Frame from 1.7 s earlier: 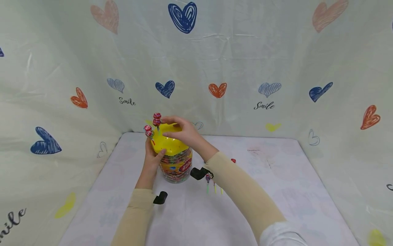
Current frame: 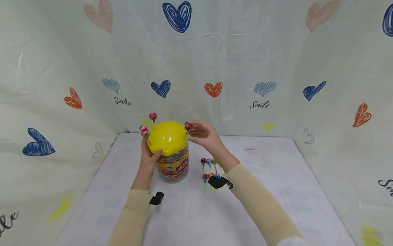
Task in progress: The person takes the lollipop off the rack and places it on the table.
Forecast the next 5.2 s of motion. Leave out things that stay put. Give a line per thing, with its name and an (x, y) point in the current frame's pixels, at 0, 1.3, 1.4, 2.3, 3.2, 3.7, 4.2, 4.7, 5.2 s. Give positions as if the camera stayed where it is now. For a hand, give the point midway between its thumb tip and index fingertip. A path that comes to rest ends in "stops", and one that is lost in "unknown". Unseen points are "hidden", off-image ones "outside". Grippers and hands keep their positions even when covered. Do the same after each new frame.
dark red lollipop with green stick: (188, 127) (223, 162) (224, 164) (225, 173) (223, 176) stops
right hand: (186, 131) (221, 164) (222, 165) (224, 174) (221, 178) (220, 178) (220, 179) (220, 179) (222, 170)

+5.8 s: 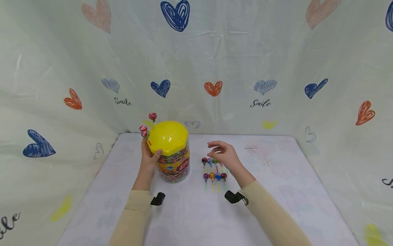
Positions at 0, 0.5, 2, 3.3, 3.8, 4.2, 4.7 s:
red lollipop with yellow stick: (153, 117) (153, 117) (152, 118) (185, 116) (210, 133) (217, 146) (225, 160)
right hand: (206, 149) (183, 138) (150, 122) (182, 120) (208, 136) (215, 149) (223, 162)

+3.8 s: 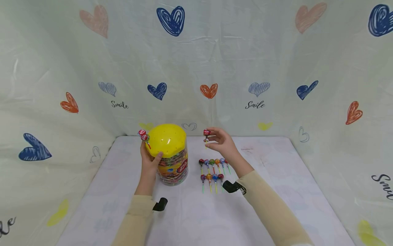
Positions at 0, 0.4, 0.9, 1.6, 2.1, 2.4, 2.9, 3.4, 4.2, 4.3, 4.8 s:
red lollipop with yellow stick: (206, 134) (214, 147) (221, 160) (228, 174) stops
right hand: (204, 137) (212, 150) (219, 163) (226, 175) (225, 178) (225, 178) (224, 179) (224, 179) (222, 167) (219, 162) (193, 145)

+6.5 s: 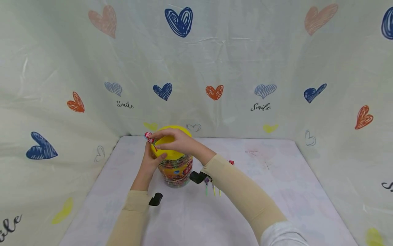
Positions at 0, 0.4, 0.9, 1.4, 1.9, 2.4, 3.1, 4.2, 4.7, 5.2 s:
green lollipop with red stick: (151, 141) (152, 139) (168, 132) (198, 137) (218, 153) (235, 166) (240, 177) (237, 179) stops
right hand: (150, 143) (150, 141) (166, 133) (196, 140) (217, 156) (233, 168) (237, 179) (234, 181) (235, 179) (222, 157)

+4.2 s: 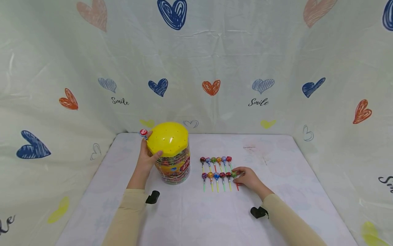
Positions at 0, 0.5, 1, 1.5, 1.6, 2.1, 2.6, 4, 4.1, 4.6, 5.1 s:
blue and white lollipop with red logo: (144, 133) (144, 133) (144, 133) (144, 133) (144, 133) (144, 133) (144, 133) (159, 120) (164, 121) (192, 126) (214, 138)
right hand: (231, 178) (232, 175) (219, 154) (190, 141) (185, 139) (159, 135) (145, 135) (156, 123) (162, 123) (190, 129) (211, 141)

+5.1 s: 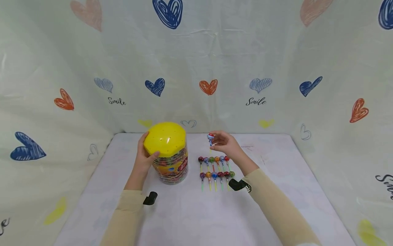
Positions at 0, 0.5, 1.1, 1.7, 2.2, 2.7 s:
blue and white lollipop with red logo: (211, 138) (226, 153) (235, 164) (236, 169) stops
right hand: (208, 141) (224, 156) (234, 167) (235, 171) stops

